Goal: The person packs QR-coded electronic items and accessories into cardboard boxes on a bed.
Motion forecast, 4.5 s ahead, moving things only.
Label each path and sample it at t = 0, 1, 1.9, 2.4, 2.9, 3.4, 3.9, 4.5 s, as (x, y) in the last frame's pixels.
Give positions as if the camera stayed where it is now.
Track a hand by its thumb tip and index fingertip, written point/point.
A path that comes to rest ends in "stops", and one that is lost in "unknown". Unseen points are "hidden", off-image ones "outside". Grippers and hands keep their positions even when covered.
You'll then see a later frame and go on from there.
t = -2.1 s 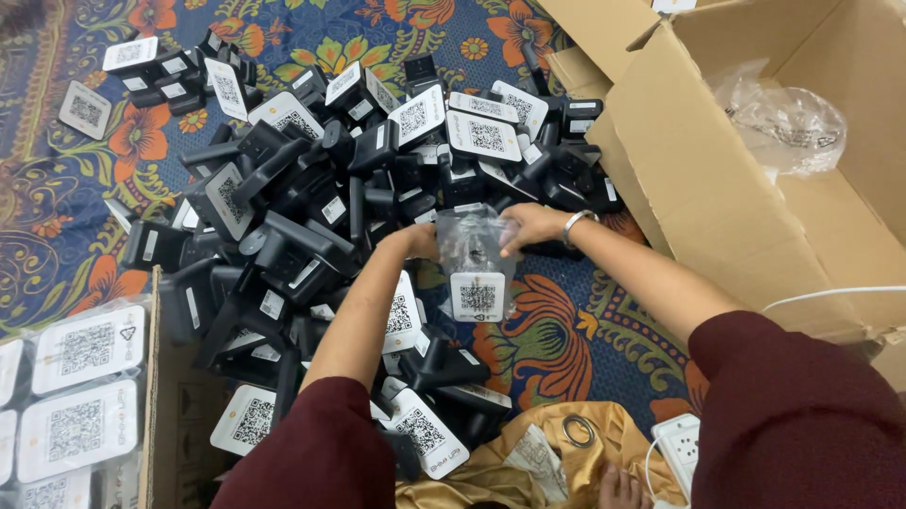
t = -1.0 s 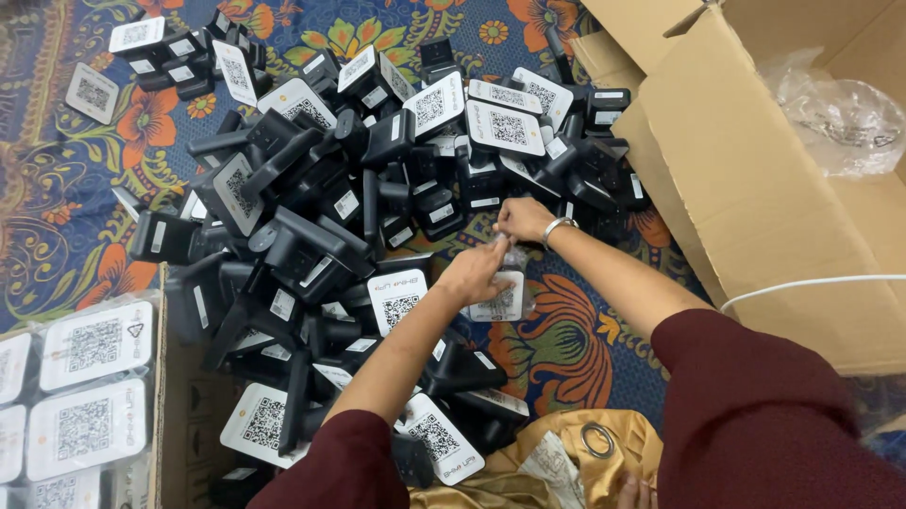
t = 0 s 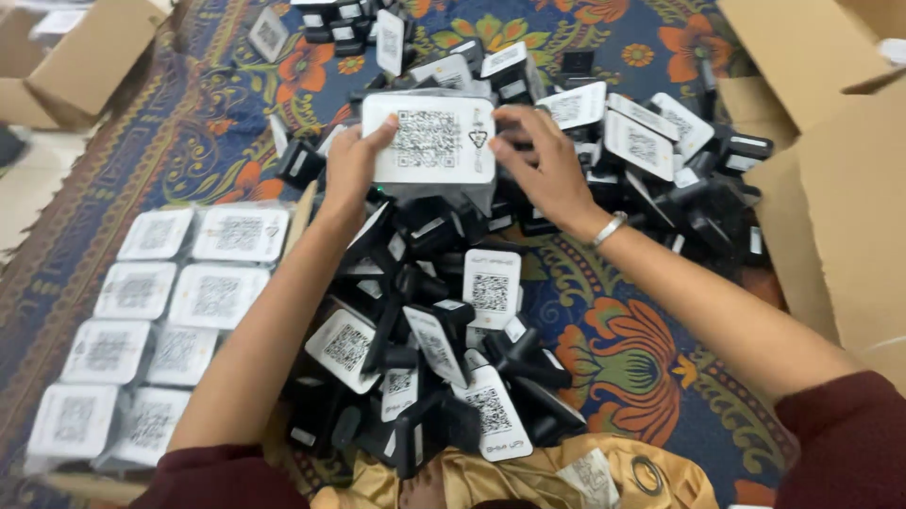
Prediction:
QR code stand in clear plastic wrap: (429, 141) (155, 340) (239, 375) stops
clear plastic bag: hidden hidden hidden hidden (880, 262) outside (631, 146) (603, 144)
left hand: (396, 122)/(403, 137) (163, 327)/(169, 335) (588, 157)/(598, 119) outside outside (866, 233)/outside (563, 123)/(546, 161) (549, 125)/(552, 126)
right hand: (496, 140)/(500, 114) (237, 380)/(214, 358) (581, 120)/(593, 95) outside (892, 265)/outside outside (662, 129)/(661, 131) (634, 149)/(641, 153)

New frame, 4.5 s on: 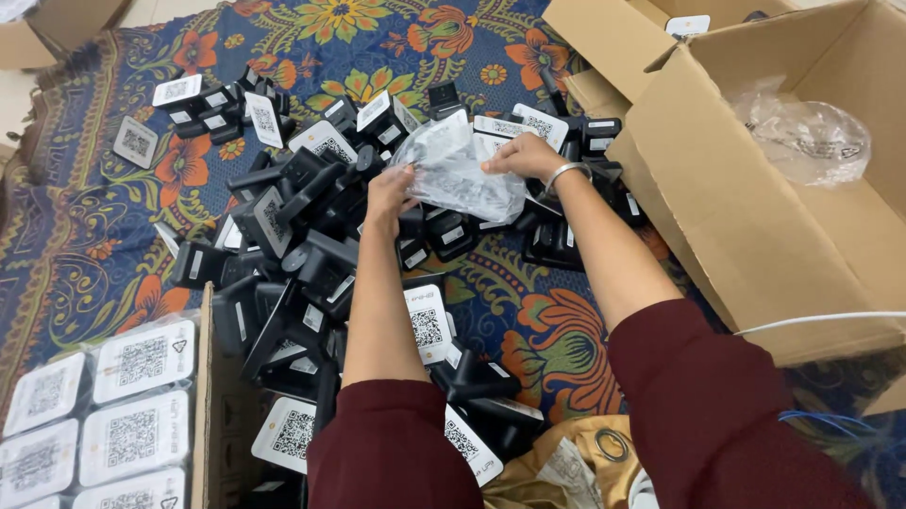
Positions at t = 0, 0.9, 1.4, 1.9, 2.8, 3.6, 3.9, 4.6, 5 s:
clear plastic bag: (460, 173) (469, 181) (491, 180) (434, 173) (444, 160) (452, 167) (478, 155) (474, 153) (480, 170)
left hand: (410, 168)/(414, 168) (394, 152)/(406, 171) (438, 157)/(455, 189) (371, 143)/(397, 157) (392, 134)/(412, 152) (397, 135)/(410, 144) (428, 106)/(436, 127) (478, 170)/(442, 131) (472, 151)/(487, 120)
right hand: (484, 170)/(493, 171) (498, 151)/(514, 174) (561, 107)/(556, 137) (530, 142)/(534, 170) (491, 158)/(497, 167) (500, 141)/(508, 185) (527, 155)/(523, 151) (501, 152)/(505, 144) (506, 166)/(505, 157)

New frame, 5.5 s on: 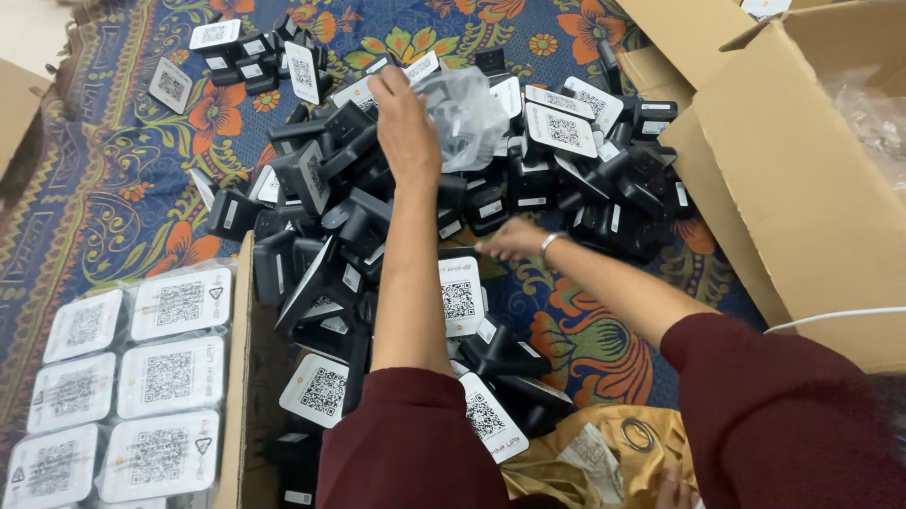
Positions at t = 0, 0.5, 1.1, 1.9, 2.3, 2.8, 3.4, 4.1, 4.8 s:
black stand with white QR code face: (457, 294) (468, 298) (561, 172) (588, 128) (544, 166) (501, 183) (505, 176) (537, 211) (527, 283)
clear plastic bag: (464, 119) (457, 133) (474, 153) (545, 183) (496, 192) (460, 198) (482, 216) (551, 208) (533, 265)
left hand: (423, 94)/(406, 81) (413, 116)/(424, 112) (441, 109)/(447, 105) (533, 93)/(527, 114) (501, 102)/(501, 104) (438, 111)/(432, 115) (463, 115)/(461, 112) (557, 142)/(551, 133) (522, 222)/(515, 224)
right hand: (478, 248)/(491, 254) (476, 286)/(486, 277) (562, 113)/(544, 136) (605, 64)/(590, 96) (552, 125)/(553, 137) (505, 181)/(501, 183) (512, 151)/(516, 150) (552, 154)/(544, 166) (554, 244)/(547, 245)

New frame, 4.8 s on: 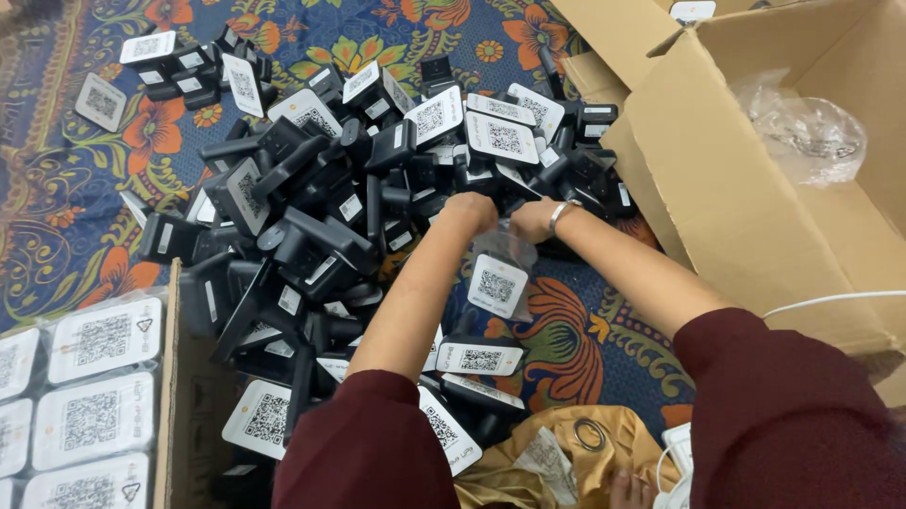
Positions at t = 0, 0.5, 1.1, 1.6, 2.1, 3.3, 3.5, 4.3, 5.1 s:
black stand with white QR code face: (497, 284) (496, 284) (489, 288) (505, 301) (472, 266) outside outside outside hidden
clear plastic bag: (503, 266) (502, 252) (499, 274) (518, 291) (480, 265) outside outside outside hidden
clear plastic bag: (804, 134) (804, 134) (804, 134) (804, 134) (804, 134) hidden hidden hidden (779, 130)
left hand: (490, 224)/(484, 225) (455, 189)/(456, 179) (487, 247)/(482, 239) (528, 285)/(516, 268) (464, 238)/(453, 243) outside outside (379, 190)/(380, 152) (722, 224)/(752, 208)
right hand: (522, 244)/(516, 246) (564, 202)/(572, 189) (498, 239)/(497, 233) (508, 252)/(521, 262) (469, 202)/(470, 223) outside outside (406, 119)/(398, 121) (772, 174)/(783, 151)

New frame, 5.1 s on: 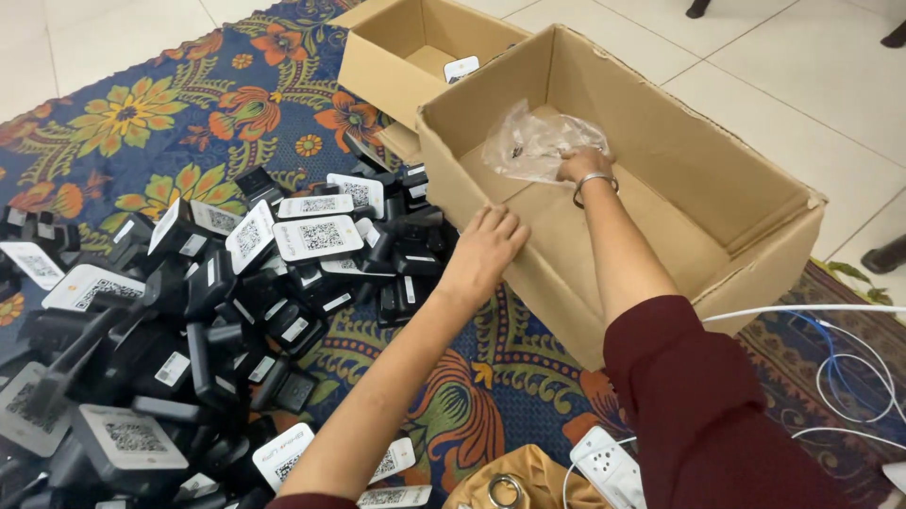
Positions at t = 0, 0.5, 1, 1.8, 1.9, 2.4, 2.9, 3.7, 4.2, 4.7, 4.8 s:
clear plastic bag: (544, 144) (511, 123) (316, 151) (150, 275) (125, 283) (106, 285) (152, 262) (197, 280) (243, 290) (237, 262) (243, 265)
left hand: (504, 252)/(522, 230) (500, 246)/(518, 208) (264, 228)/(216, 184) (60, 263)/(79, 262) (42, 278)/(54, 277) (34, 282)/(55, 278) (57, 288)/(99, 276) (199, 262)/(133, 260) (273, 254)/(257, 239) (231, 258)/(240, 250) (231, 255)/(238, 240)
right hand: (560, 179)/(561, 157) (559, 59)/(556, 87) (349, 67)/(344, 74) (236, 213)/(266, 237) (223, 229)/(256, 278) (204, 253)/(216, 271) (226, 209)/(217, 217) (238, 203)/(233, 202) (250, 219)/(247, 240) (401, 462)/(387, 419) (399, 456)/(389, 425)

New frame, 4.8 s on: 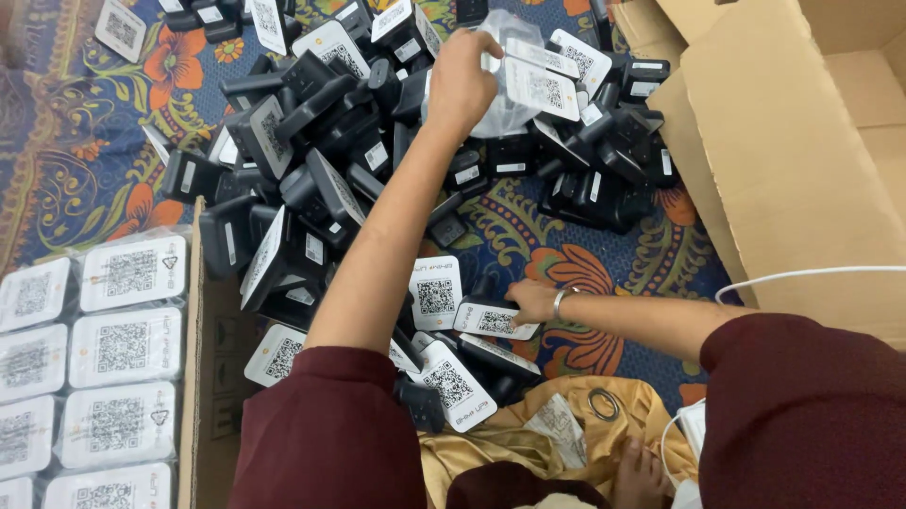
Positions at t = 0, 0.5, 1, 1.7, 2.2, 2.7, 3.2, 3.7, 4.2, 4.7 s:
black stand with white QR code face: (495, 320) (560, 133) (575, 50) (522, 116) (495, 150) (520, 267) stops
clear plastic bag: (510, 78) (484, 62) (506, 144) (510, 167) (500, 153) (530, 257) (522, 256) (527, 235) (523, 252) (524, 258)
left hand: (479, 69)/(496, 53) (448, 37)/(465, 8) (498, 58)/(517, 31) (486, 100)/(492, 75) (546, 104)/(537, 98) (563, 235)/(551, 230) (510, 213)/(508, 200) (446, 163)/(445, 149) (507, 217)/(504, 208) (526, 210)/(524, 200)
right hand: (512, 328)/(508, 300) (599, 79)/(588, 113) outside/(593, 19) (549, 80)/(546, 101) (541, 106)/(535, 118) (540, 196)/(536, 186) (560, 270)/(532, 260) (563, 177)/(572, 155) (540, 222)/(531, 219) (528, 221)/(533, 214)

